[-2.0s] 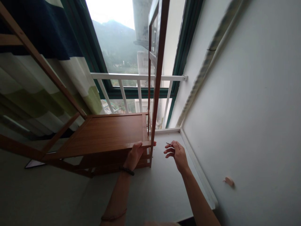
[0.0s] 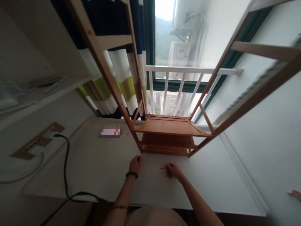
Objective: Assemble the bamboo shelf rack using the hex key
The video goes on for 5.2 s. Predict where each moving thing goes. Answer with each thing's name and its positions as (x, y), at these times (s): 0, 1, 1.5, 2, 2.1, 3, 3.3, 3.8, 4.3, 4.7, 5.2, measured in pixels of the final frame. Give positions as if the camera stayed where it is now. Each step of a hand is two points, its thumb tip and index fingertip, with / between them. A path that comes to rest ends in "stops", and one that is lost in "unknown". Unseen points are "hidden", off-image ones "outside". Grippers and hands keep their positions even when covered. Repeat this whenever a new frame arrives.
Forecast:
L-shaped hex key: (164, 168) (146, 166) (144, 166) (145, 166) (145, 166) (145, 165) (146, 166) (147, 164) (147, 162) (161, 165) (184, 169)
left hand: (142, 158)/(143, 159) (126, 142)/(128, 136) (135, 130)/(136, 126) (136, 127)/(139, 128) (137, 127)/(139, 128) (135, 145)/(138, 145) (134, 150)/(136, 149) (133, 156)/(134, 155) (134, 155)/(133, 157) (134, 159)/(134, 161) (161, 164)/(162, 165)
right hand: (167, 165)/(167, 169) (149, 161)/(150, 165) (148, 159)/(150, 165) (148, 158)/(150, 164) (148, 157)/(150, 164) (148, 162)/(150, 165) (149, 163)/(151, 166) (150, 162)/(152, 164) (151, 159)/(153, 162) (166, 163)/(167, 166) (189, 168)/(190, 171)

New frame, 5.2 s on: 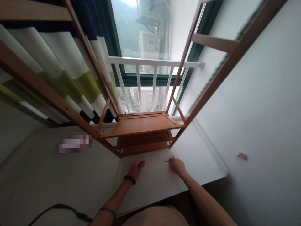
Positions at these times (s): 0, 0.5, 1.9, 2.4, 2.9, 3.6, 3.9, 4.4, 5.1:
bamboo shelf panel: (142, 124) (142, 124) (133, 128) (131, 128) (129, 127) (131, 121) (132, 120) (133, 121) (135, 121)
L-shaped hex key: (167, 161) (181, 152) stops
small metal screw: hidden (178, 149) hidden hidden hidden hidden (176, 101) (176, 96) (172, 96)
left hand: (144, 163)/(145, 163) (178, 148)/(177, 151) (168, 114)/(163, 113) (167, 110)/(162, 110) (169, 109)/(166, 108) (170, 98)/(168, 96) stops
right hand: (171, 158)/(173, 161) (184, 149)/(182, 148) (179, 123)/(178, 127) (178, 120)/(176, 124) (176, 117)/(175, 121) (177, 108)/(176, 112) (177, 101)/(175, 101) (177, 94)/(175, 95) (174, 96)/(171, 96)

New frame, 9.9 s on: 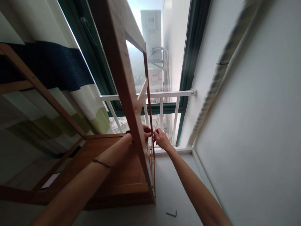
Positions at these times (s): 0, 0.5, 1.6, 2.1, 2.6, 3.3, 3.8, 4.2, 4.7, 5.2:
bamboo shelf panel: (105, 163) (104, 163) (110, 159) (109, 167) stops
left hand: (152, 135)/(150, 136) (151, 134)/(150, 134) (140, 143)/(143, 140) outside (60, 225)/(62, 211) (49, 200)/(53, 188) (49, 201)/(54, 189) (48, 202)/(54, 188) (65, 197)/(71, 188) (79, 185)/(84, 184)
right hand: (153, 130)/(153, 134) (154, 130)/(153, 132) (156, 143)/(155, 144) outside unknown

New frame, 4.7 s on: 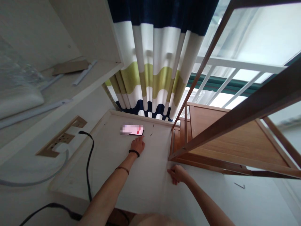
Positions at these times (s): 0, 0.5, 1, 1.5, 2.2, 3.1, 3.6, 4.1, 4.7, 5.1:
bamboo shelf panel: (228, 137) (228, 137) (228, 137) (228, 137) (228, 137) (228, 137) (219, 130) (213, 130) (224, 132) (226, 132)
L-shaped hex key: (240, 185) (240, 185) (240, 185) (240, 185) (240, 185) (236, 178) (255, 156) (283, 118) (267, 113) (267, 113)
small metal screw: (151, 134) hidden hidden hidden (260, 185) (290, 162) outside stops
left hand: (142, 142)/(143, 136) (151, 136)/(152, 137) (158, 134)/(158, 134) (157, 135)/(157, 136) (240, 183)/(246, 179) (265, 135)/(253, 131) (267, 113)/(250, 107) (262, 114)/(249, 113) (267, 114)/(254, 113) (269, 114)/(255, 114)
right hand: (169, 171)/(174, 180) (170, 170)/(173, 179) (185, 176)/(186, 184) unknown

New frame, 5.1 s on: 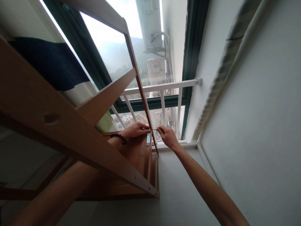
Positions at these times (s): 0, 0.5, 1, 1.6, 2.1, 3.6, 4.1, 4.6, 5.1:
bamboo shelf panel: (118, 160) (112, 161) (108, 162) (108, 162) (107, 161) (106, 161) (106, 162) (112, 161) (109, 162)

